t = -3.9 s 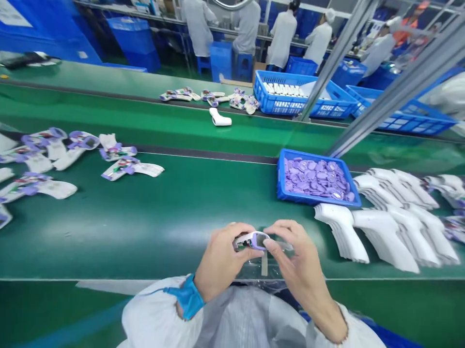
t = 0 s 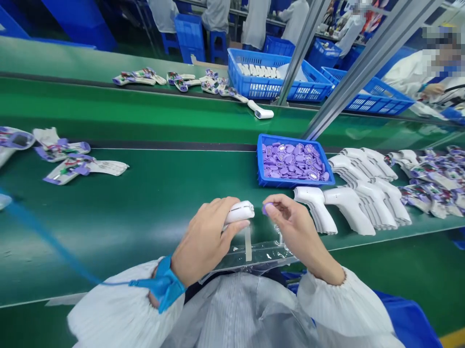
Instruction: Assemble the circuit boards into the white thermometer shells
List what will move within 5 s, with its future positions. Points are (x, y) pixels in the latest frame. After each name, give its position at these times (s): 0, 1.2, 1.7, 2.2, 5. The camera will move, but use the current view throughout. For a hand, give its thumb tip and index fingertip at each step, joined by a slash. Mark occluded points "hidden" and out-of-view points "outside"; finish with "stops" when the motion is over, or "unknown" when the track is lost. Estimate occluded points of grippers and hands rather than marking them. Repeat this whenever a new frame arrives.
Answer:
half shell with circuit board and purple trim: (238, 207) (236, 210) (237, 210) (235, 230) (263, 116)
white thermometer shell cover: (238, 215) (235, 218) (236, 215) (233, 234) (263, 115)
small purple cap: (265, 209) (244, 215) hidden hidden hidden
left hand: (247, 218)/(243, 210) (239, 221)/(232, 219) (236, 222)/(233, 220) (219, 201)/(211, 223) unknown
right hand: (266, 205)/(263, 204) (246, 206)/(238, 204) (240, 215)/(230, 210) (222, 230)/(222, 228) unknown

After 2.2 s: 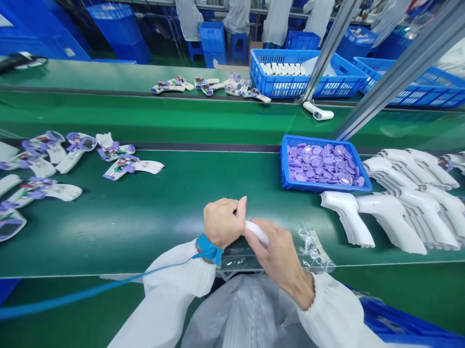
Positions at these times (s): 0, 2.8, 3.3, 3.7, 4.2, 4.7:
half shell with circuit board and purple trim: (255, 229) (288, 114) stops
white thermometer shell cover: (255, 233) (288, 113) stops
white thermometer shell cover: hidden hidden (323, 213) (309, 206) stops
half shell with circuit board and purple trim: (132, 167) (132, 167) (132, 167) (132, 167) (177, 187) (247, 226)

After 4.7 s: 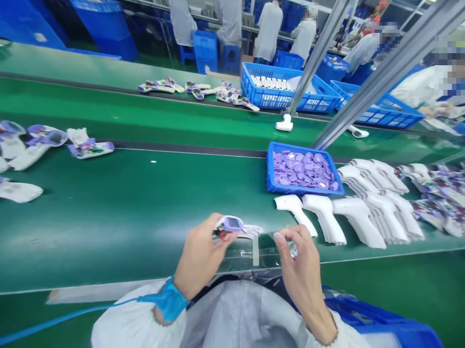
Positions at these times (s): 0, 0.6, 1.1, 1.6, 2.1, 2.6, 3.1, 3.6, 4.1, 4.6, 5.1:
white thermometer shell cover: (294, 207) (297, 210) (237, 238) (242, 238) (245, 234) (244, 241) (233, 245) (243, 237) (246, 228) (222, 214) (222, 231)
half shell with circuit board and purple trim: (234, 228) (235, 222) (234, 221) (244, 227) (252, 221) (252, 228) (235, 235) (244, 230) (246, 220) (219, 208) (230, 229)
left hand: (238, 229)/(233, 230) (234, 217)/(236, 216) (230, 223)/(237, 220) (247, 239)/(245, 222) (235, 239)/(233, 217) (233, 246)/(230, 221) (248, 248)/(243, 238) (247, 235)/(245, 229) (247, 231)/(241, 226) (220, 217)/(214, 203) (229, 205)/(233, 221)
right hand: (276, 235)/(274, 240) (297, 217)/(308, 216) (250, 238)/(253, 228) (249, 240)/(245, 223) (245, 240)/(240, 223) (241, 248)/(236, 234) (240, 211)/(247, 236) (242, 195)/(245, 221) (252, 191)/(244, 215) (284, 166)/(285, 165) (282, 174)/(277, 174)

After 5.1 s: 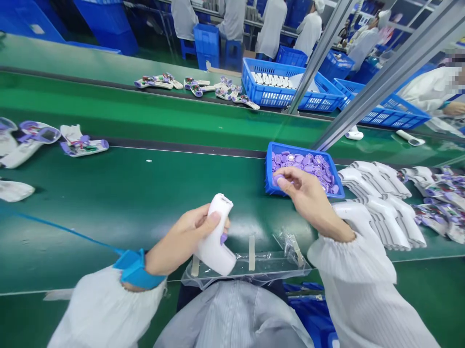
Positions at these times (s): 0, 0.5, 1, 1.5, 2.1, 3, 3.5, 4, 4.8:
white thermometer shell cover: (214, 237) (234, 224) (233, 229) (228, 239) (209, 248) (205, 123) stops
half shell with circuit board and purple trim: (223, 235) (235, 214) (235, 221) (224, 234) (207, 241) (206, 125) stops
half shell with circuit board and purple trim: (82, 145) (82, 145) (82, 145) (82, 145) (82, 145) (82, 145) (108, 157) (218, 229) (208, 211)
small purple cap: (278, 179) (252, 216) hidden hidden hidden hidden hidden hidden hidden
left hand: (223, 211)/(227, 226) (238, 228)/(238, 211) (240, 232)/(245, 219) (216, 208)/(208, 230) (208, 195)/(205, 219) (167, 131)/(162, 130) (121, 144)/(113, 145) (231, 242)/(222, 225) (218, 205)/(206, 208)
right hand: (279, 178)/(274, 177) (261, 205)/(256, 211) (245, 224)/(239, 213) (232, 244)/(229, 235) (208, 246)/(208, 241) unknown

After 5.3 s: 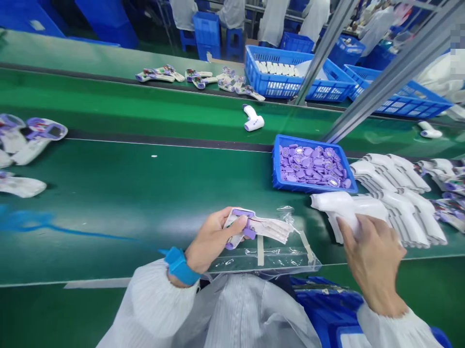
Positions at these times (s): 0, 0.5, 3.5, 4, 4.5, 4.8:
half shell with circuit board and purple trim: (251, 227) (250, 213) hidden hidden (224, 227) (241, 219)
white thermometer shell cover: (339, 207) (250, 227) hidden hidden (222, 225) (238, 217)
white thermometer shell cover: (371, 209) (368, 257) (391, 284) (400, 201) (380, 191) (380, 191)
left hand: (250, 215)/(251, 217) (256, 228)/(255, 217) unknown
right hand: (337, 217)/(350, 212) (263, 234)/(264, 220) (380, 279)/(363, 279) (369, 209)/(385, 207) (337, 185)/(331, 182) (294, 153)/(292, 153)

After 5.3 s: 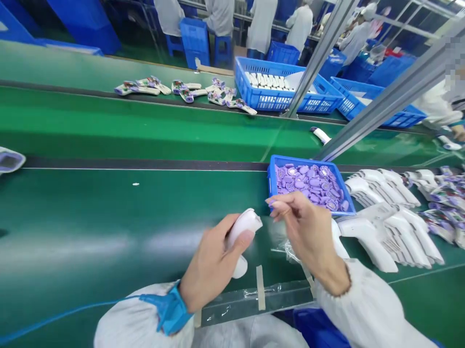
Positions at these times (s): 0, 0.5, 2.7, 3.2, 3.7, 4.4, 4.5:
half shell with circuit board and purple trim: (247, 224) (267, 270) (142, 138) stops
white thermometer shell cover: (242, 231) (266, 281) (141, 135) stops
half shell with circuit board and purple trim: hidden hidden outside hidden hidden (277, 284) (273, 281)
small purple cap: (272, 205) (281, 257) hidden hidden hidden hidden hidden
left hand: (251, 230)/(249, 225) (271, 276)/(268, 246) outside unknown
right hand: (278, 199)/(272, 201) (284, 261)/(275, 247) unknown

